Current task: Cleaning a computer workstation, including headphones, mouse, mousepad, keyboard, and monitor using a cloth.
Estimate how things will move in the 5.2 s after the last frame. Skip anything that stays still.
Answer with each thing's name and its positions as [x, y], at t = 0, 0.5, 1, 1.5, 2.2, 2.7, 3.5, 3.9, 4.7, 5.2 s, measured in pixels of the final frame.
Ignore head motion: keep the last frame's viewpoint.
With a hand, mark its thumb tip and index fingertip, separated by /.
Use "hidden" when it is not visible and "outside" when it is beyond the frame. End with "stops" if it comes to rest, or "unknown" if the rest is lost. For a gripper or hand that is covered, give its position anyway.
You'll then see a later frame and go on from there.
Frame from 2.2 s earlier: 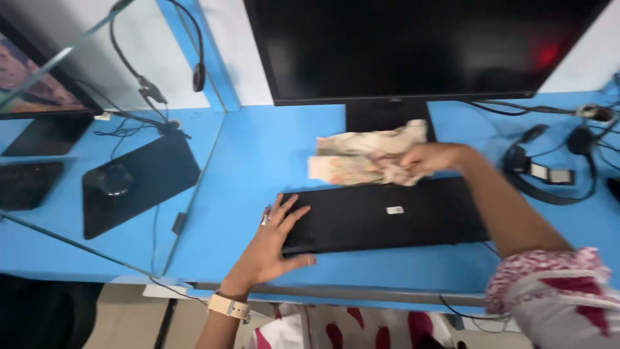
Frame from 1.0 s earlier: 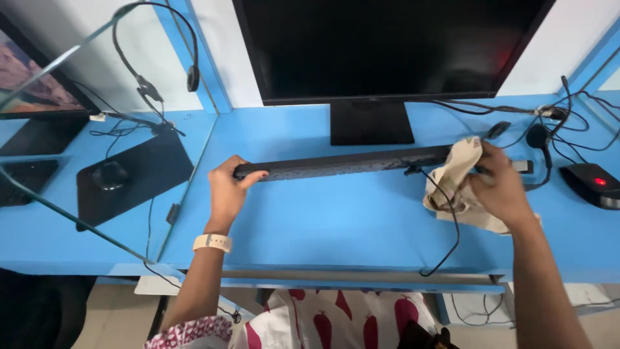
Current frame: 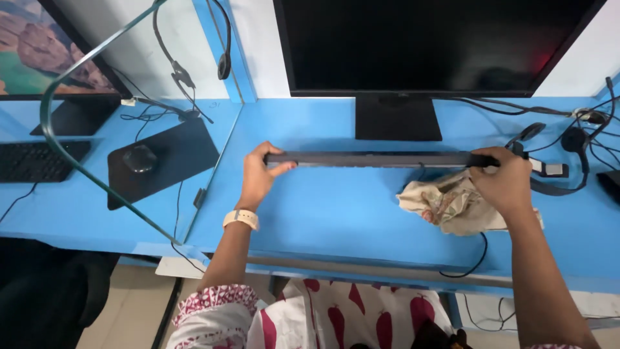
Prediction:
black keyboard: [383, 160] [383, 143] [393, 141] [384, 138] [382, 136] [353, 139] [366, 141] [397, 159] [395, 156] [383, 163]
cream patterned cloth: [457, 202] [353, 194] [242, 199] [474, 195] [435, 185] [473, 209] outside [455, 217] [534, 211] [508, 201]
left hand: [295, 166]/[280, 156] [294, 140]/[276, 141] [301, 139]/[280, 141] [298, 135]/[276, 139] [295, 133]/[274, 138] [265, 132]/[248, 136] [280, 148]/[262, 146] [303, 152]/[289, 147] [301, 152]/[286, 147] [288, 151]/[272, 156]
right hand: [477, 166]/[479, 150] [350, 178]/[357, 172] [223, 231]/[216, 213] [446, 193]/[449, 180] [425, 194]/[420, 177] [472, 210]/[471, 201] outside [435, 219]/[435, 204] [516, 182]/[546, 140] [504, 168]/[501, 162]

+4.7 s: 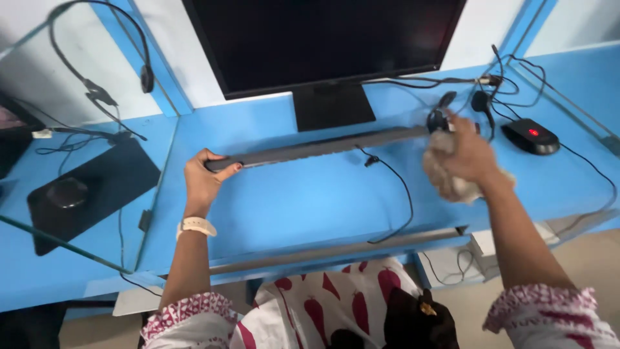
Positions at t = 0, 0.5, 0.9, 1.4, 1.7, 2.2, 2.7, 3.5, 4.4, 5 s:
black keyboard: [322, 148] [314, 158] [313, 173] [323, 170] [325, 174] [295, 207] [307, 206] [315, 185] stops
cream patterned cloth: [453, 173] [431, 169] [420, 169] [451, 209] [450, 209] [460, 200] [453, 181] [296, 180] [251, 186] [389, 180]
left hand: [240, 165]/[224, 164] [227, 166]/[212, 175] [202, 160]/[211, 162] [216, 170]/[216, 166] [216, 178]/[230, 181] [176, 195]/[190, 193] [190, 197]/[202, 194] [211, 192]/[212, 182] [220, 208]/[200, 179] [237, 212]/[223, 185]
right hand: [434, 152]/[447, 111] [421, 141]/[419, 137] [404, 138]/[410, 134] [397, 187]/[413, 181] [401, 184]/[408, 179] [423, 166]/[431, 164] [416, 165]/[410, 157] [266, 235]/[261, 211] [239, 218]/[220, 197] [369, 205]/[366, 188]

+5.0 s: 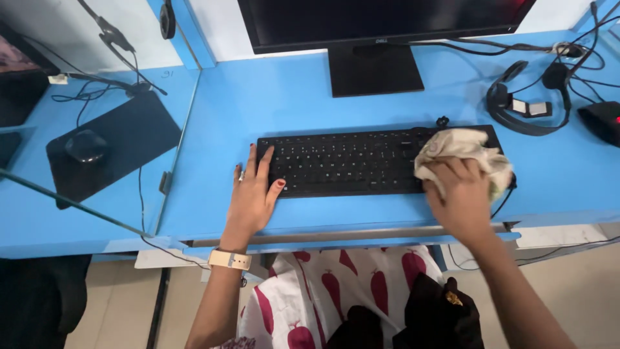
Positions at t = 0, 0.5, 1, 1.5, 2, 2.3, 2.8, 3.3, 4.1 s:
cream patterned cloth: [463, 160] [337, 153] [314, 152] [460, 154] [337, 140] [283, 149] [424, 144] [322, 144] [347, 146]
left hand: [283, 178]/[267, 147] [283, 181]/[266, 149] [276, 177]/[252, 141] [276, 174]/[265, 147] [272, 163]/[260, 140] [228, 155]/[230, 129] [230, 152]/[244, 135] [198, 146]/[232, 128] [212, 152]/[228, 138]
right hand: [432, 186]/[432, 167] [312, 167]/[308, 161] [287, 173]/[287, 164] [423, 163]/[425, 154] [298, 155]/[301, 146] [260, 181]/[253, 165] [395, 169]/[399, 155] [292, 158]/[292, 145] [325, 163]/[324, 154]

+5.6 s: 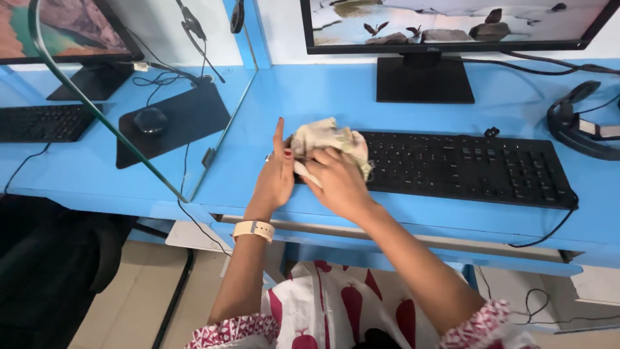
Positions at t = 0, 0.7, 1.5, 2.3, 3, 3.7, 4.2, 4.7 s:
cream patterned cloth: [329, 148] [497, 168] [345, 151] [381, 156] [512, 167] [508, 152] [519, 174] [510, 156]
left hand: [288, 147]/[274, 119] [288, 146]/[295, 134] [299, 150]/[296, 133] [314, 160]/[302, 137] [315, 160]/[308, 139] [445, 169]/[437, 138] [447, 167]/[439, 137] [444, 172]/[441, 140]
right hand: [305, 180]/[305, 167] [455, 186]/[467, 174] [320, 187]/[320, 173] [352, 190]/[349, 176] [488, 199]/[496, 181] [452, 173]/[468, 152] [459, 197]/[472, 165] [450, 173]/[467, 144]

